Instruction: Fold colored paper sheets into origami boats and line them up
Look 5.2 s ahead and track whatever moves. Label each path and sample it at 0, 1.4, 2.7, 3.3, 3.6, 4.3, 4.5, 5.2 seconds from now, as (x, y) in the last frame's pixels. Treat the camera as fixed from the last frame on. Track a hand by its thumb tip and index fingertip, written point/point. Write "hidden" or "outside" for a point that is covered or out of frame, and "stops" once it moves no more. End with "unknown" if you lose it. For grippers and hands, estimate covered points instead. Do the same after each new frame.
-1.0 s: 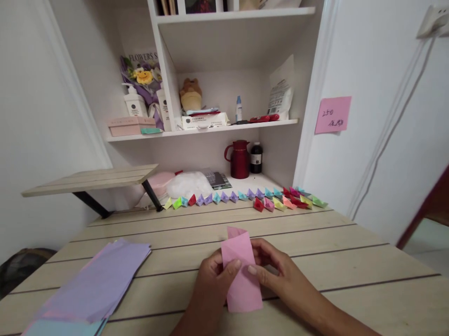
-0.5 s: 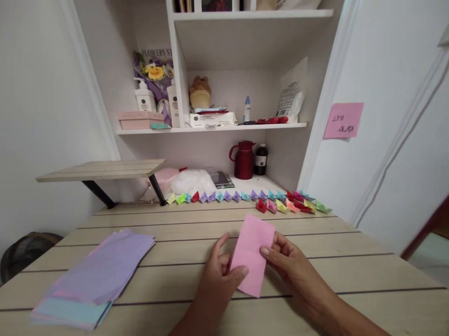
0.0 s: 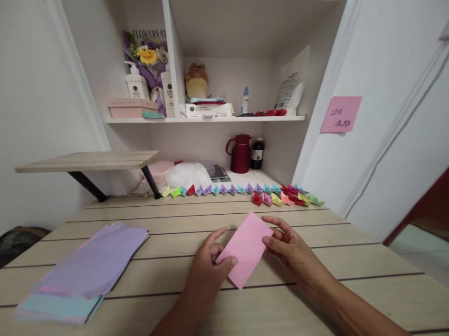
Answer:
pink origami paper: (246, 249) (235, 254) (239, 254) (242, 252) (240, 252) (241, 251) (240, 248) (247, 264)
left hand: (238, 257)/(224, 230) (214, 252)/(217, 234) (230, 275)/(247, 254) (233, 282)/(247, 265) (236, 276)/(248, 267) (248, 278)/(241, 257) (232, 254)/(238, 262) (236, 248)/(234, 258)
right hand: (265, 236)/(263, 219) (253, 263)/(251, 269) (249, 252)/(253, 247) (264, 231)/(263, 239) (252, 251)/(260, 251) (247, 243)/(252, 241) (247, 242)/(251, 244) (248, 249)/(246, 255)

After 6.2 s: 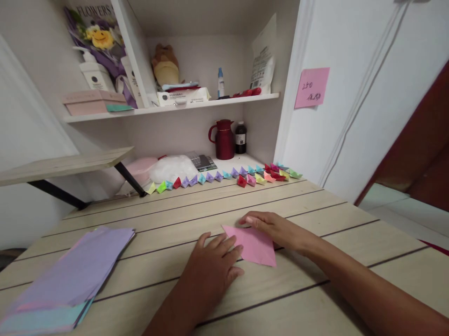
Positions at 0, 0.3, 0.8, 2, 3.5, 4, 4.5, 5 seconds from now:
pink origami paper: (253, 245) (236, 238) (233, 239) (228, 236) (230, 238) (225, 236) (225, 211) (221, 216)
left hand: (242, 272)/(247, 252) (228, 258)/(233, 248) (225, 256)/(232, 254) (224, 258)/(236, 246) (232, 250)/(236, 256) (221, 246)/(223, 256) (197, 225)/(199, 219) (217, 229)/(214, 228)
right hand: (247, 221)/(240, 228) (266, 254)/(240, 221) (249, 239)/(242, 245) (233, 234)/(240, 229) (231, 245)/(232, 233) (229, 240)/(226, 222) (230, 211)/(236, 219) (226, 217)/(231, 225)

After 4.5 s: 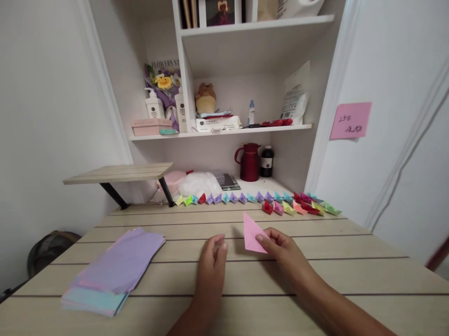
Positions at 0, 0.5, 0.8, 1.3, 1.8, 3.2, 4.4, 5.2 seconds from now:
pink origami paper: (253, 235) (249, 239) (245, 241) (258, 253) (252, 250) (261, 265) (258, 260) (261, 267)
left hand: (224, 243)/(226, 237) (246, 252)/(241, 250) (236, 248)/(235, 253) (241, 251)/(238, 247) (240, 249)/(238, 266) (248, 256)/(243, 272) (245, 252)/(241, 269) (247, 257)/(242, 270)
right hand: (259, 236)/(264, 246) (255, 241)/(259, 251) (248, 253)/(252, 242) (251, 250)/(250, 250) (250, 258)/(248, 259) (269, 240)/(258, 239) (267, 250)/(258, 234) (269, 243)/(268, 254)

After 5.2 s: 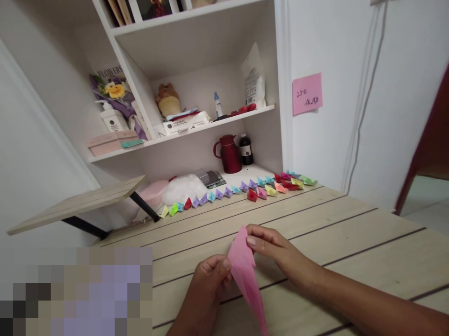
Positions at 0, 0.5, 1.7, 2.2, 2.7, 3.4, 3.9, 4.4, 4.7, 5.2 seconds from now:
pink origami paper: (244, 268) (238, 264) (237, 261) (237, 262) (237, 264) (244, 262) (256, 265) (248, 275) (252, 282) (246, 278)
left hand: (231, 260)/(230, 275) (229, 256)/(232, 270) (227, 254)/(228, 270) (228, 256)/(230, 269) (228, 256)/(233, 267) (232, 257)/(232, 271) (243, 268)/(246, 263) (226, 275)/(234, 251) (231, 274)/(236, 264) (230, 273)/(239, 262)
right hand: (246, 241)/(248, 253) (237, 269)/(232, 245) (242, 258)/(233, 229) (242, 261)/(231, 236) (243, 263)/(231, 246) (249, 262)/(235, 228) (249, 271)/(250, 259) (252, 271)/(241, 258) (263, 274)/(248, 271) (254, 269)/(244, 269)

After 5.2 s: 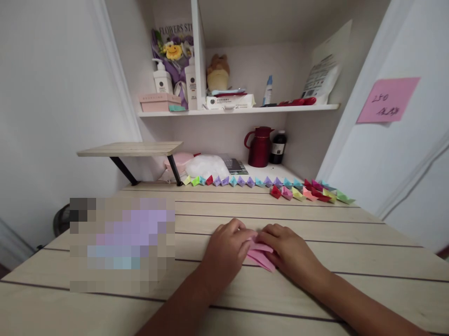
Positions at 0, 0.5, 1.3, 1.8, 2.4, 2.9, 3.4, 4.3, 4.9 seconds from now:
pink origami paper: (259, 251) (262, 248) (260, 246) (261, 248) (260, 247) (256, 254) (257, 268) (253, 238) (253, 227)
left hand: (247, 242)/(258, 237) (249, 259)/(254, 252) (244, 244)/(249, 242) (239, 254)/(257, 247) (244, 255)/(262, 248) (243, 233)/(243, 228) (250, 263)/(245, 251) (253, 236)/(244, 240) (255, 232)/(248, 233)
right hand: (267, 248)/(257, 245) (279, 251)/(260, 239) (264, 239)/(269, 243) (271, 239)/(267, 229) (272, 253)/(262, 233) (260, 245)/(257, 234) (253, 252)/(250, 238) (256, 238)/(252, 219) (258, 235)/(255, 235)

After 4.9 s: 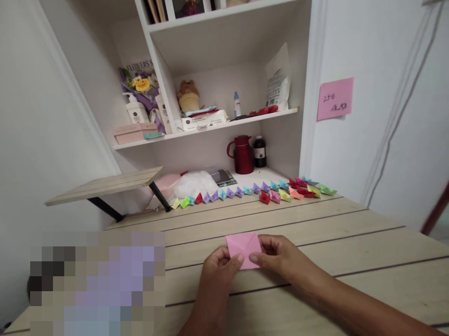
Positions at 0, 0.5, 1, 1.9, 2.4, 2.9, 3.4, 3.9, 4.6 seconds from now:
pink origami paper: (244, 249) (249, 253) (246, 263) (251, 262) (252, 263) (251, 264) (256, 263) (253, 267) (242, 262)
left hand: (246, 255)/(242, 256) (246, 264)/(245, 258) (221, 268)/(230, 241) (241, 267)/(242, 269) (244, 263)/(241, 273) (239, 271)/(245, 250) (240, 272)/(252, 261) (242, 276)/(254, 265) (239, 262)/(241, 264)
right hand: (249, 258)/(247, 257) (250, 256)/(258, 263) (256, 260)/(257, 270) (264, 268)/(263, 267) (259, 258)/(267, 264) (258, 258)/(250, 255) (267, 255)/(259, 252) (262, 271)/(250, 260) (251, 268)/(247, 268)

